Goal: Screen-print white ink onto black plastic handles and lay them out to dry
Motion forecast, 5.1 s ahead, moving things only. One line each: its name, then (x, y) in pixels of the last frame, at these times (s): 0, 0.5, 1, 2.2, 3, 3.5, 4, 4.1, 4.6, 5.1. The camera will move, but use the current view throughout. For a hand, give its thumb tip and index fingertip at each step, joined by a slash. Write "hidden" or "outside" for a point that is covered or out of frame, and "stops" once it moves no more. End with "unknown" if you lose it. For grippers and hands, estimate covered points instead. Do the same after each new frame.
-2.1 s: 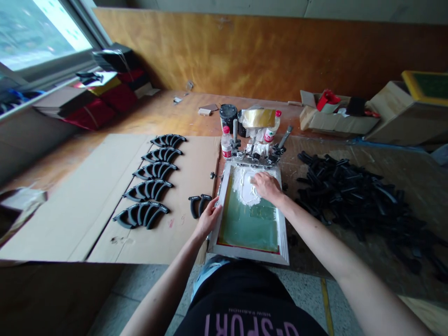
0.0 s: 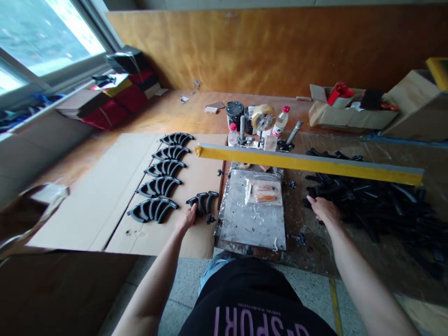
screen-printing frame: (294, 162) (288, 162) (261, 209) (258, 208) (289, 172) (295, 163) (295, 163) (295, 163) (261, 210) (258, 207)
ink-covered squeegee: (270, 144) (270, 144) (270, 144) (262, 192) (274, 147) (274, 147) (274, 147) (274, 147) (274, 147) (262, 184)
black plastic handle: (310, 200) (264, 192) hidden hidden (262, 190) (186, 211) stops
black plastic handle: hidden hidden hidden hidden hidden (307, 220) (272, 192) (260, 191) hidden hidden
right hand: (310, 197)/(313, 208) (270, 195)/(264, 191) (295, 181)/(293, 176) (261, 195)/(257, 194) (265, 196)/(264, 191) (301, 208)/(304, 213) (276, 196)/(272, 191) (266, 194)/(260, 191) (292, 178)/(290, 171) (266, 186)/(262, 188)

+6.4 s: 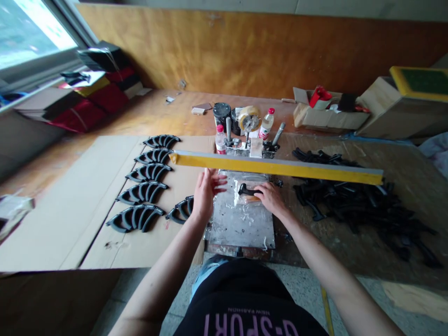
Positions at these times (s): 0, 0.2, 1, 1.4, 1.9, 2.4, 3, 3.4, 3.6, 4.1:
black plastic handle: (249, 190) (224, 208) (165, 224) hidden hidden hidden hidden hidden hidden hidden
black plastic handle: hidden hidden (285, 186) (245, 191) (250, 192) stops
bunch of nested black handles: hidden hidden hidden (186, 209) (185, 210) (183, 208) (183, 209) (181, 209) (179, 207) (173, 167)
left hand: (212, 171)/(222, 174) (225, 207)/(231, 214) (175, 225)/(174, 226) (189, 217)/(184, 211) (188, 216)/(186, 210) (186, 211)/(183, 207) (190, 211)/(187, 211) (191, 212)/(186, 211) (189, 208)/(182, 211) (181, 172)/(173, 171)
right hand: (253, 196)/(252, 192) (233, 217)/(232, 213) (286, 191)/(284, 185) (249, 195)/(243, 193) (192, 212)/(192, 209) (189, 209)/(192, 208) (189, 212)/(190, 208) (190, 212)/(190, 210) (188, 208)/(190, 208) (191, 217)/(188, 208)

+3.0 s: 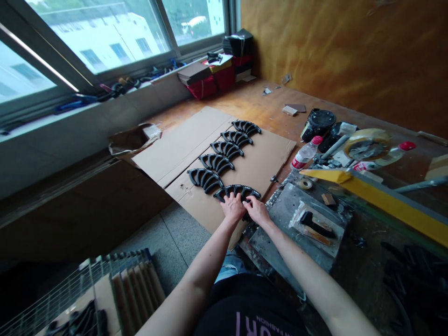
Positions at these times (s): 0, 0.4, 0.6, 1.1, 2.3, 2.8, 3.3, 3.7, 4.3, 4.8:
screen-printing frame: (382, 201) (382, 201) (382, 201) (382, 201) (382, 201) (382, 201) (382, 201) (382, 201) (382, 201) (323, 251)
bunch of nested black handles: (238, 195) (237, 194) (236, 191) (250, 155) (273, 138) stops
left hand: (245, 202)/(241, 199) (245, 203)/(241, 199) (247, 199)/(239, 197) (257, 164)/(249, 159) (267, 162)/(264, 155) (251, 191)/(246, 189) (265, 198)/(258, 192) (261, 198)/(256, 192) (278, 191)/(273, 186) (297, 201)/(293, 205)
right hand: (244, 202)/(245, 199) (245, 203)/(245, 201) (248, 200)/(247, 200) (241, 206)/(242, 196) (254, 205)/(252, 204) outside outside outside/(422, 332) (350, 247)/(338, 242) (403, 249)/(395, 240)

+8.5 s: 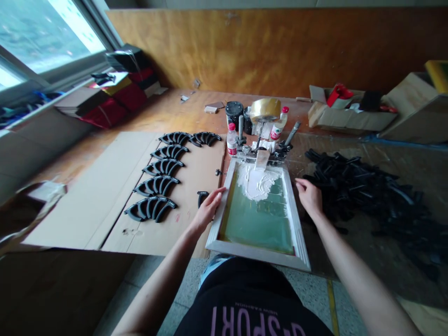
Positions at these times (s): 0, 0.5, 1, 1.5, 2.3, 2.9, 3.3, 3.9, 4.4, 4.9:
screen-printing frame: (258, 209) (255, 210) (255, 209) (273, 185) (282, 166) (286, 164) (262, 206) (255, 208) (256, 209) (286, 164)
ink-covered squeegee: (262, 160) (258, 183) (261, 196) (270, 150) (270, 150) (270, 150) (270, 150) (262, 193) (260, 172) (265, 146)
black plastic handle: hidden hidden hidden hidden (312, 206) (257, 192) hidden hidden hidden (259, 192)
left hand: (221, 195)/(226, 191) (227, 201)/(224, 193) (227, 200)/(225, 194) (213, 162)/(225, 165) (197, 197)/(197, 210) (212, 155)/(219, 166) (219, 181)/(227, 183) (227, 199)/(224, 192) (226, 197)/(223, 190) (216, 155)/(226, 157)
right hand: (293, 182)/(293, 177) (261, 186)/(258, 186) (262, 196)/(255, 196) unknown

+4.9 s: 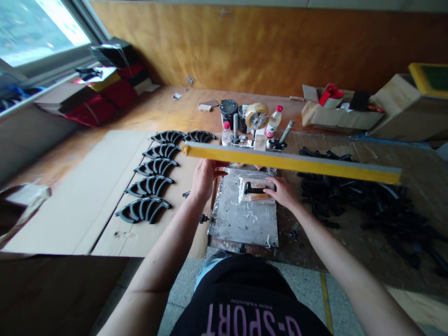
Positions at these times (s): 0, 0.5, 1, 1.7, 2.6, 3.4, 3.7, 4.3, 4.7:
screen-printing frame: (281, 161) (277, 160) (277, 160) (265, 193) (252, 206) (287, 169) (286, 151) stops
ink-covered squeegee: (260, 143) (260, 143) (260, 143) (260, 143) (257, 186) (259, 145) stops
black plastic handle: (255, 189) (193, 208) (182, 203) stops
black plastic handle: hidden hidden (308, 195) hidden hidden (248, 192) (246, 190) (168, 218) (173, 215)
left hand: (211, 153)/(222, 155) (197, 205)/(202, 214) (190, 201)/(189, 209) (208, 170)/(220, 173) (222, 201)/(221, 195) (205, 155)/(220, 158) (231, 184)/(238, 189) (174, 216)/(181, 225) (178, 213)/(184, 223)
right hand: (270, 186)/(269, 180) (281, 197)/(281, 195) (302, 196)/(307, 192) unknown

